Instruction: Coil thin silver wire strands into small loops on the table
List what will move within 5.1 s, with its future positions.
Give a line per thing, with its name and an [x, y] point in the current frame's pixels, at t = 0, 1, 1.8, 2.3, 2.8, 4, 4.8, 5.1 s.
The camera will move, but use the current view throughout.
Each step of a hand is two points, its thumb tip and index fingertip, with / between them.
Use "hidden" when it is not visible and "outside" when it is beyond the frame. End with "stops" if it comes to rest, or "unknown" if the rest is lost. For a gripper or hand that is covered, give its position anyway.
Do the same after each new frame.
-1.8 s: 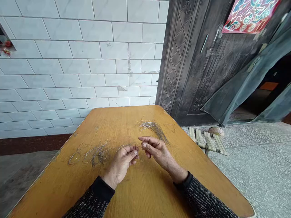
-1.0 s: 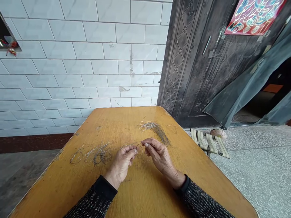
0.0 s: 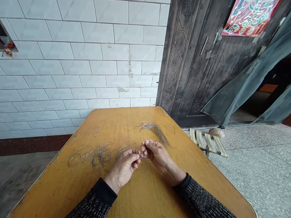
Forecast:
thin silver wire strand: [140, 154] [139, 147] [138, 149] [139, 148] [136, 146] stops
left hand: [141, 157]/[140, 156] [137, 148]/[136, 150] [134, 146]/[135, 148] [136, 147]/[136, 146] [133, 147]/[132, 147] [134, 148]/[133, 149] [136, 150]/[133, 151] [134, 148]/[132, 149]
right hand: [145, 141]/[143, 145] [146, 140]/[141, 140] [142, 145]/[140, 144] [143, 145]/[143, 146] [137, 151]/[138, 150] [140, 146]/[141, 152] [137, 153]/[140, 158] [139, 148]/[139, 153]

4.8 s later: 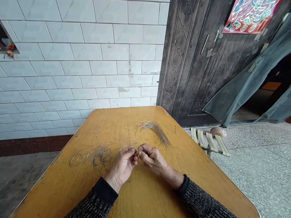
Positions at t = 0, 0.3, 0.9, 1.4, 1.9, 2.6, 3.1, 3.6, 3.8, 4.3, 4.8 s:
thin silver wire strand: [137, 147] [137, 146] [137, 147] [137, 146] [137, 145] [135, 150] [127, 152] hidden hidden hidden hidden
left hand: [137, 150]/[134, 151] [135, 147]/[132, 148] [136, 147]/[134, 148] [136, 147]/[135, 150] [135, 147]/[135, 148] [117, 138]/[118, 135] [116, 139]/[118, 137] [132, 152]/[138, 150] [139, 162]/[149, 162] [141, 164]/[150, 165] [141, 164]/[149, 166]
right hand: [138, 153]/[141, 158] [140, 147]/[140, 152] [139, 147]/[141, 153] [141, 145]/[139, 148] [141, 146]/[138, 147] [138, 150]/[141, 152] [130, 151]/[131, 152] [167, 126]/[166, 128] [167, 131]/[166, 131] [163, 126]/[162, 127] [161, 122]/[163, 123]

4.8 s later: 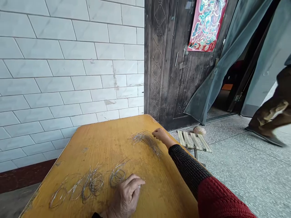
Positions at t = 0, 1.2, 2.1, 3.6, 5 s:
thin silver wire strand: [152, 136] [155, 158] [135, 164] [108, 180] [137, 164]
left hand: [137, 186]/[146, 186] [134, 176]/[138, 174] [126, 167]/[125, 167] [125, 168]/[127, 164] [131, 170]/[130, 166]
right hand: [152, 132]/[153, 132] [149, 143]/[150, 147] [141, 169]/[139, 171] [134, 191]/[130, 191] [143, 160]/[144, 162]

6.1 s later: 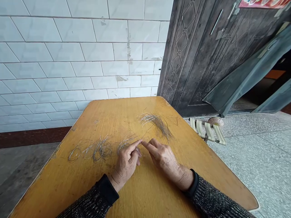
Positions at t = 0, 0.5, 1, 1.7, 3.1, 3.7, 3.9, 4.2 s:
thin silver wire strand: [141, 141] [142, 146] [143, 148] [143, 150] [138, 142] [143, 149] [145, 150] [146, 150]
left hand: [136, 150]/[143, 141] [137, 153]/[146, 147] [139, 156]/[146, 156] [143, 155]/[145, 163] [139, 147]/[142, 149] [142, 150]/[144, 153] [143, 153]/[145, 154] [143, 153]/[144, 151]
right hand: [150, 148]/[141, 143] [149, 152]/[145, 149] [150, 151]/[145, 151] [147, 152]/[144, 151] [144, 149]/[143, 139] [145, 142]/[147, 146] stops

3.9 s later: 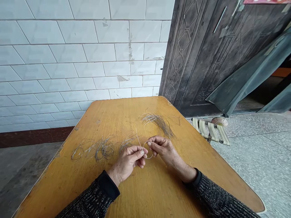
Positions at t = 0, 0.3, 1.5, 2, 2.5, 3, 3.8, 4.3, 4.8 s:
left hand: [145, 152]/[147, 153] [145, 153]/[146, 150] [144, 151]/[143, 152] [145, 154]/[145, 154] [148, 154]/[147, 158] [149, 157]/[150, 162] [148, 158]/[150, 163] [149, 159]/[150, 165] [150, 156]/[151, 158]
right hand: [147, 142]/[148, 146] [147, 142]/[149, 147] [150, 143]/[150, 147] [148, 145]/[149, 150] [146, 147]/[146, 146] [147, 146]/[148, 152] [152, 141]/[149, 146] [154, 139]/[149, 144] [152, 138]/[149, 146]

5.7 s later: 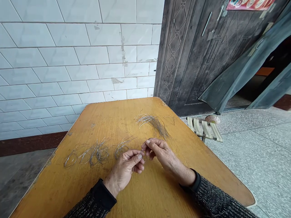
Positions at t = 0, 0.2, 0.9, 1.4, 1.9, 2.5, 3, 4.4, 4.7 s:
thin silver wire strand: [144, 151] [143, 151] [141, 152] [141, 152] [139, 150] [138, 150] [141, 151] [137, 147] [135, 150]
left hand: [143, 155]/[143, 157] [142, 154]/[141, 155] [138, 152]/[138, 152] [138, 153]/[139, 150] [135, 150]/[136, 147] [133, 148]/[134, 146] [135, 150]/[136, 149] [136, 151]/[135, 151] [137, 152]/[135, 154]
right hand: [146, 141]/[144, 151] [147, 140]/[144, 149] [148, 140]/[144, 145] [147, 141]/[144, 145] [145, 144]/[140, 143] [144, 146]/[141, 148] [145, 144]/[145, 148] [140, 158]/[137, 160] [140, 161]/[135, 162]

